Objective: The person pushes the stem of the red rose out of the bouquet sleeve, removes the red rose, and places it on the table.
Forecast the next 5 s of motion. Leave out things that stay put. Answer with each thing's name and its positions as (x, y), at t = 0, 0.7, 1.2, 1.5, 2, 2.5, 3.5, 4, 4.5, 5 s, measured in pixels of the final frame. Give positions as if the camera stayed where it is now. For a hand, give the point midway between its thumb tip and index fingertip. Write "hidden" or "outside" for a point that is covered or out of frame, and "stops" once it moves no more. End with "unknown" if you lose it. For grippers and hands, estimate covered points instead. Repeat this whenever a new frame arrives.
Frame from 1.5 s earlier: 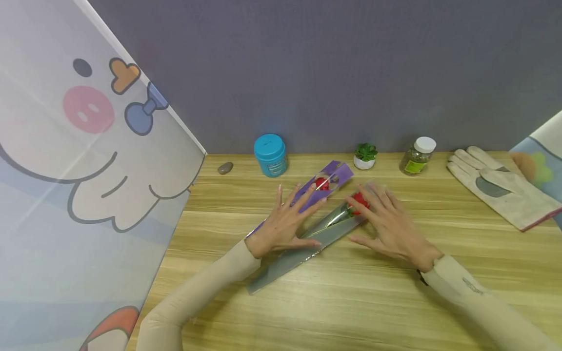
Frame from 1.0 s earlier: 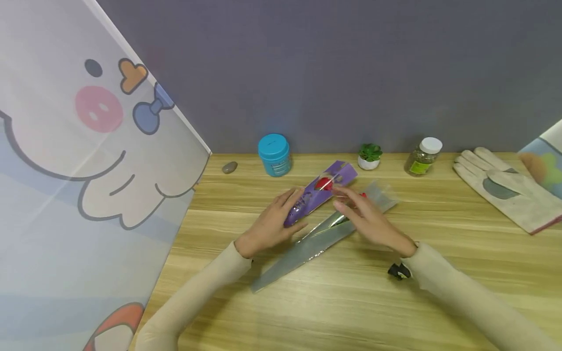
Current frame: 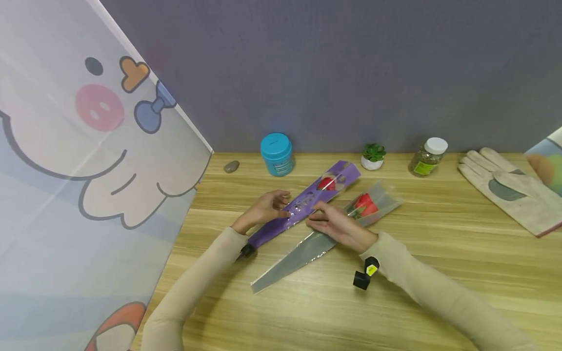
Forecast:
purple bouquet sleeve: (303, 205) (301, 204) (303, 195) (304, 193) (319, 194) (325, 197) (328, 199) (326, 202) (327, 205) (331, 204)
red rose with stem: (327, 183) (325, 182) (323, 169) (323, 160) (330, 157) (335, 158) (339, 160) (341, 162) (344, 164) (347, 162)
left hand: (289, 207) (288, 212) (291, 205) (294, 203) (304, 205) (308, 203) (311, 206) (313, 207) (316, 209) (320, 211)
right hand: (312, 210) (309, 208) (315, 201) (321, 196) (329, 195) (334, 196) (332, 200) (329, 200) (329, 202) (333, 199)

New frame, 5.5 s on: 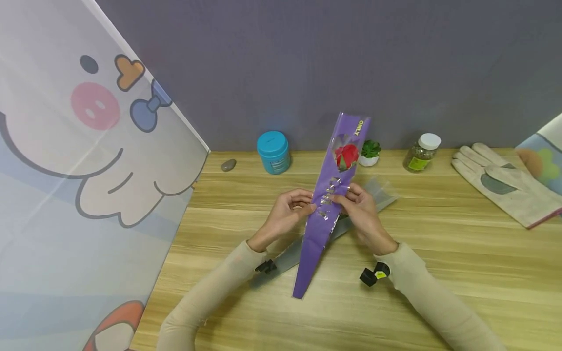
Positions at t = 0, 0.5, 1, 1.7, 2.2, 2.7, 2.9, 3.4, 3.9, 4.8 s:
purple bouquet sleeve: (330, 191) (330, 191) (339, 182) (355, 172) (363, 168) (361, 169) (359, 170) (358, 172) (358, 175) (352, 180)
red rose with stem: (346, 157) (344, 155) (354, 146) (376, 134) (385, 129) (383, 131) (381, 132) (381, 133) (381, 135) (373, 139)
left hand: (316, 205) (318, 204) (321, 216) (330, 237) (332, 234) (332, 228) stops
right hand: (335, 191) (336, 190) (343, 183) (362, 169) (371, 165) (367, 169) (364, 170) (361, 176) (356, 183) (349, 190)

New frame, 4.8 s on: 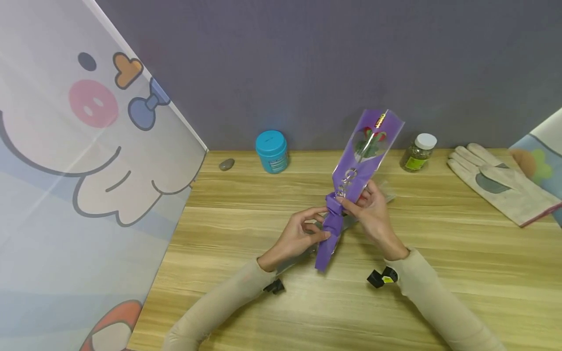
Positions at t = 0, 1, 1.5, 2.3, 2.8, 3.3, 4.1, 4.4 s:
purple bouquet sleeve: (350, 179) (352, 182) (356, 179) (370, 173) (370, 173) (363, 177) stops
red rose with stem: (371, 138) (374, 141) (380, 138) (406, 115) (402, 117) (394, 120) (388, 122) (388, 124)
left hand: (331, 226) (333, 225) (336, 230) (331, 235) (338, 224) (343, 218) (341, 222) (341, 223)
right hand: (347, 189) (349, 190) (356, 185) (370, 175) (369, 176) (364, 179) stops

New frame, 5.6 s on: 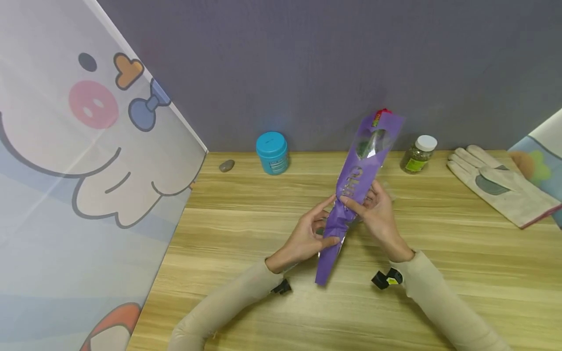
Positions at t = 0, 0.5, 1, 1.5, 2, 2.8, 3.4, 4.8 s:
purple bouquet sleeve: (352, 184) (349, 188) (349, 190) (349, 191) (350, 190) (361, 182) (369, 180) (365, 176)
red rose with stem: (380, 118) (371, 118) (368, 119) (368, 122) (372, 125) (394, 111) (415, 102) (403, 101)
left hand: (340, 220) (339, 221) (338, 223) (339, 223) (338, 224) (337, 231) (336, 232) (344, 228)
right hand: (351, 187) (347, 193) (348, 195) (348, 197) (348, 199) (360, 189) (366, 181) (360, 180)

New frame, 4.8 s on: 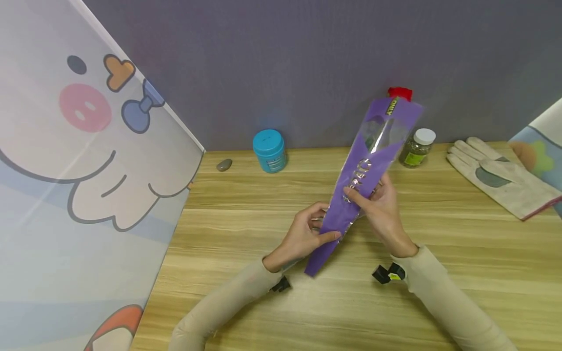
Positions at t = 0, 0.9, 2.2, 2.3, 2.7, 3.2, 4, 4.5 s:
purple bouquet sleeve: (362, 173) (352, 182) (361, 178) (361, 178) (362, 176) (361, 179) (353, 187) (351, 188)
red rose with stem: (400, 96) (395, 100) (407, 97) (406, 97) (410, 95) (409, 99) (396, 103) (396, 108)
right hand: (357, 177) (346, 189) (354, 182) (355, 182) (357, 184) (355, 186) (348, 193) (352, 191)

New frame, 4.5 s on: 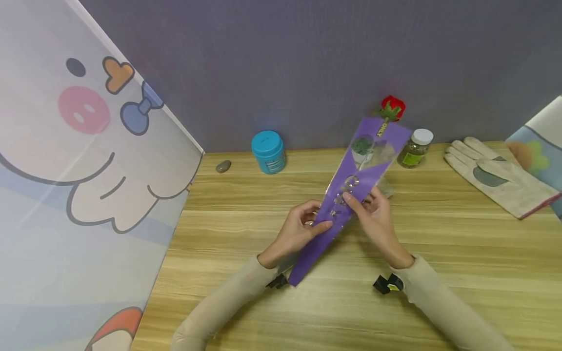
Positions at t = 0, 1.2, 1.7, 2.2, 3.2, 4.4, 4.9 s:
purple bouquet sleeve: (350, 188) (343, 199) (346, 205) (346, 209) (341, 204) (318, 198) (296, 198)
red rose with stem: (393, 108) (422, 129) (423, 139) (424, 142) (448, 124) hidden hidden
left hand: (333, 219) (318, 225) (317, 229) (315, 228) (309, 220) (284, 211) (274, 207)
right hand: (350, 191) (422, 153) unknown

